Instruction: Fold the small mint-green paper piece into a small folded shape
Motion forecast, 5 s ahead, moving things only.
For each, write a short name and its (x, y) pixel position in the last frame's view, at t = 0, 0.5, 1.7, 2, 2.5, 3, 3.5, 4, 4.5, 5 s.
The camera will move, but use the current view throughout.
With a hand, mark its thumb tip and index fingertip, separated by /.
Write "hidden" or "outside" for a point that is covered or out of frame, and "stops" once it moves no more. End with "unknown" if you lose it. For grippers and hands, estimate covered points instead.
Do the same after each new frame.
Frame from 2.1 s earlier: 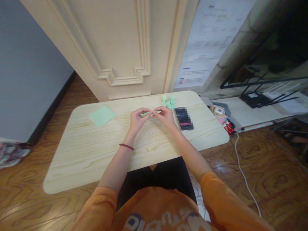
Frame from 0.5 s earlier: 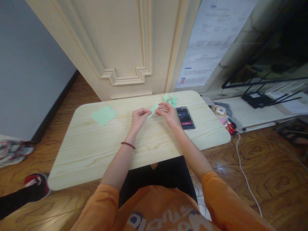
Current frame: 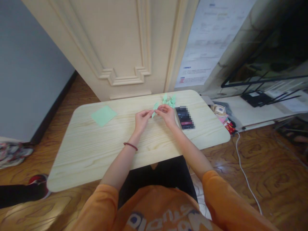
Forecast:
right hand: (154, 110)/(159, 109) (155, 110)/(156, 109) (155, 111)/(154, 111) (157, 111)/(155, 112) (153, 112)/(151, 112) (152, 113)/(151, 113) (154, 110)/(154, 112) stops

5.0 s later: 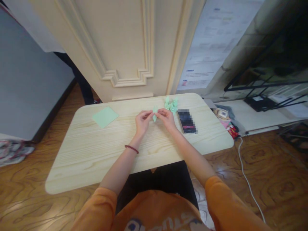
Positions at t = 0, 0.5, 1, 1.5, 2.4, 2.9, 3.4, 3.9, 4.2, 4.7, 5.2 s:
small mint-green folded paper: (155, 114) (153, 118) (151, 122) (150, 122) (151, 120) (149, 119) (149, 122) (148, 122) (151, 119) (153, 117) (154, 118)
left hand: (154, 113)/(153, 112) (155, 114)/(152, 115) (155, 115)/(150, 118) (152, 113)/(147, 116) (154, 115)/(149, 111) (150, 114)/(146, 111) (152, 117)/(148, 114) (152, 117)/(149, 114) (151, 116)/(148, 112) (151, 111)/(151, 113) (155, 118)/(151, 114)
right hand: (154, 113)/(157, 113) (151, 117)/(153, 116) (149, 122)/(153, 121) (149, 123)/(151, 122) (150, 121)/(152, 121) (151, 119)/(151, 115) (150, 122)/(148, 120) (149, 123)/(148, 121) (149, 118)/(151, 119) (152, 115)/(156, 115) (153, 116)/(156, 115)

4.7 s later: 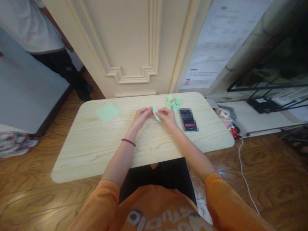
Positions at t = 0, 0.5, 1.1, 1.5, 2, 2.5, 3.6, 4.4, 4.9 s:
left hand: (154, 108)/(153, 111) (158, 115)/(153, 111) (158, 115)/(155, 111) (157, 113)/(153, 109) (157, 113)/(153, 110) (155, 111)/(152, 109) stops

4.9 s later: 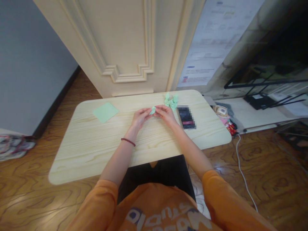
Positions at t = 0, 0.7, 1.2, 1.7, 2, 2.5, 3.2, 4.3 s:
right hand: (155, 109)/(155, 108) (153, 114)/(154, 108) (155, 111)/(155, 109) (154, 111)/(154, 109) (154, 111)/(155, 109) (155, 109)/(156, 109) (155, 108)/(158, 114) (154, 112)/(156, 109)

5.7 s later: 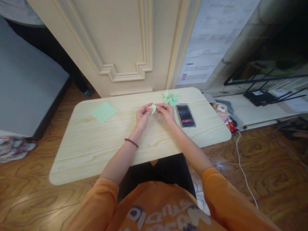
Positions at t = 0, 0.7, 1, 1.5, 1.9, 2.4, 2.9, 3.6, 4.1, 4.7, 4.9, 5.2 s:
left hand: (153, 108)/(152, 104) (154, 109)/(152, 104) (151, 108)/(150, 104) (149, 104)/(152, 105) (154, 109)/(153, 106) (153, 108)/(153, 105) (153, 108)/(151, 105) (154, 110)/(150, 109) (154, 109)/(151, 108) (152, 106)/(150, 107) (150, 105)/(150, 108) (147, 103)/(149, 105)
right hand: (156, 106)/(156, 106) (155, 107)/(156, 109) (154, 108)/(154, 106) (153, 110)/(153, 109) (154, 111)/(154, 110) (153, 108)/(154, 109) (154, 110)/(153, 110) (153, 108)/(154, 109) (150, 110)/(152, 111) (149, 113)/(153, 113) stops

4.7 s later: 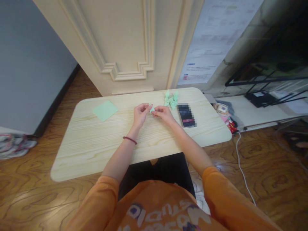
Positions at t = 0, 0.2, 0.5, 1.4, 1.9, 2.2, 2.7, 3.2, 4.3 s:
right hand: (150, 112)/(154, 113) (150, 113)/(153, 114) (152, 112)/(154, 113) (155, 107)/(157, 106) (156, 107)/(157, 107) stops

